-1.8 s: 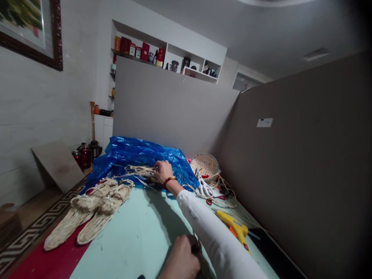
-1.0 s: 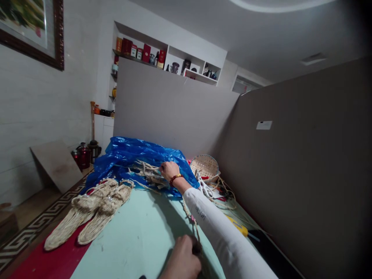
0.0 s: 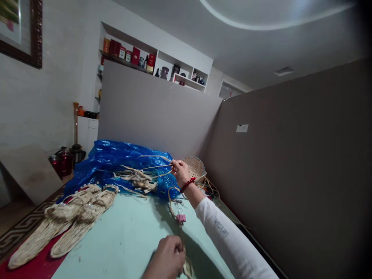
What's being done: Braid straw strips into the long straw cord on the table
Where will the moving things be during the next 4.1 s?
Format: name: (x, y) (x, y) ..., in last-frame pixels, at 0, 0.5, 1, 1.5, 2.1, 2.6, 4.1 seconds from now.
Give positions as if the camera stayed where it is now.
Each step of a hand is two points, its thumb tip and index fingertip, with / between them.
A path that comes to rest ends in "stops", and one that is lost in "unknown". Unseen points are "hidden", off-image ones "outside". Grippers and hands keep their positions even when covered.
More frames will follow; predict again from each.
thin forked straw strip: (160, 161) (150, 166) (135, 165) (129, 168) (136, 156) (138, 162) (191, 232)
left hand: (180, 259)/(181, 260) (183, 258)/(183, 260) (180, 261)/(190, 258) (181, 263)/(188, 262) (180, 263)/(189, 257) (179, 259)/(187, 256) (195, 243)/(184, 248)
right hand: (172, 158)/(174, 165) (163, 164)/(164, 165) (149, 162)/(146, 163) (143, 163)/(141, 166) (152, 150)/(156, 153) (153, 160)/(158, 165) (202, 209)/(199, 217)

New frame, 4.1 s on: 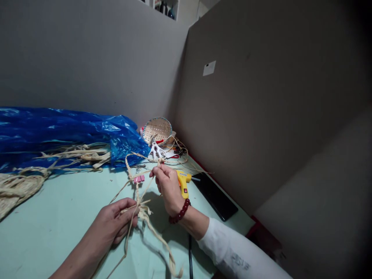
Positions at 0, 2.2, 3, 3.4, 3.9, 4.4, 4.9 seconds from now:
braided straw cord: (137, 194) (138, 192) (134, 194) (133, 203) (134, 222) (137, 203) (139, 209)
thin forked straw strip: (142, 194) (159, 174) (140, 203) (132, 212) (133, 196) (137, 190) (135, 183)
left hand: (143, 204)/(138, 209) (143, 206)/(137, 207) (139, 203)/(135, 207) (138, 204)/(140, 206) (142, 206)/(141, 215) (141, 205)/(136, 219) (146, 205)/(141, 216)
right hand: (155, 169)/(152, 178) (177, 150)/(177, 149) (147, 175)/(143, 178) (137, 185)/(134, 192) (134, 185)/(133, 191) (141, 175)/(138, 182) (137, 177)/(133, 186)

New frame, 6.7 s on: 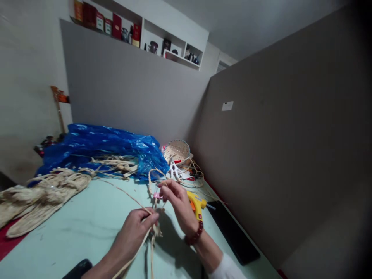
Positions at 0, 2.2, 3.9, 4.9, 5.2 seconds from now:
thin forked straw strip: (138, 203) hidden (111, 170) stops
right hand: (161, 189)/(160, 187) (116, 163)/(119, 160) (157, 197)/(160, 194) (161, 207)/(163, 204) (162, 209)/(166, 212)

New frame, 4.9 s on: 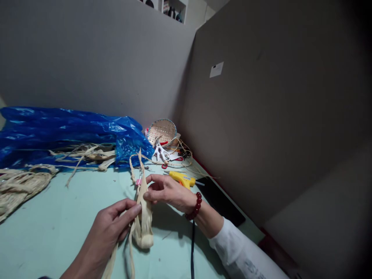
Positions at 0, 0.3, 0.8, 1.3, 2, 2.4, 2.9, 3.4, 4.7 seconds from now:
wide straw husk strip: (144, 213) (147, 212) (185, 172) (190, 148) (181, 194) (142, 195) (143, 212) (146, 218) (141, 209)
left hand: (143, 207)/(140, 212) (144, 204)/(141, 215) (144, 205)/(138, 217) (142, 204)/(139, 214) (146, 205)/(143, 205) unknown
right hand: (140, 200)/(144, 194) (141, 202)/(149, 202) (180, 153)/(183, 159) (196, 153)/(195, 151) (168, 158)/(159, 166) (150, 193)/(150, 204) (149, 211)/(150, 218) (144, 212)/(148, 216) (145, 209)/(150, 210)

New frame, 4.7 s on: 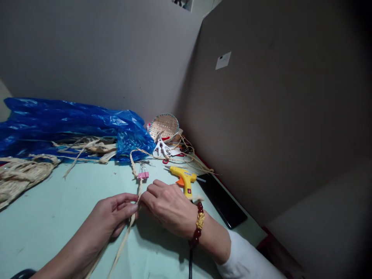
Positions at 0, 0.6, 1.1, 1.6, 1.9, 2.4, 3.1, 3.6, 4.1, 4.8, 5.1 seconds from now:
braided straw cord: (140, 190) (137, 190) (138, 192) (135, 192) (135, 192) (127, 196) (133, 190) (135, 190) stops
wide straw husk strip: (139, 202) (137, 206) (151, 216) (167, 227) (177, 234) (139, 250) hidden hidden hidden hidden hidden
left hand: (144, 203)/(141, 202) (142, 206)/(139, 209) (136, 206)/(140, 215) (134, 211)/(136, 213) (135, 207)/(138, 211) (136, 215)/(133, 211) (136, 207)/(133, 194) (139, 207)/(143, 199) (139, 212)/(134, 215) (139, 210)/(132, 217) (140, 210)/(132, 220)
right hand: (144, 202)/(148, 203) (139, 203)/(139, 202) (145, 209)/(141, 211) (140, 218)/(133, 216) (139, 228)/(131, 211) (135, 219)/(135, 204) (127, 213)/(129, 213) (136, 212)/(131, 214) (142, 215)/(139, 219) (139, 210)/(143, 222) (138, 208)/(139, 218)

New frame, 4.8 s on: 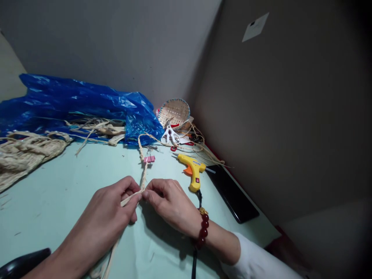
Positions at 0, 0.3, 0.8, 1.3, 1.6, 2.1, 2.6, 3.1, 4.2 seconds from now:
left hand: (146, 193)/(138, 199) (146, 193)/(138, 201) (143, 193)/(139, 203) (145, 199)/(144, 210) (132, 220)/(152, 202) (149, 188)/(146, 198) (145, 189)/(142, 194) (145, 196)/(139, 203) (149, 189)/(144, 199)
right hand: (145, 193)/(149, 204) (144, 191)/(145, 201) (147, 192)/(144, 202) (147, 191)/(143, 202) (145, 190)/(140, 201) (146, 186)/(141, 198) (149, 193)/(145, 198) (149, 196)/(148, 199) (152, 191)/(150, 189)

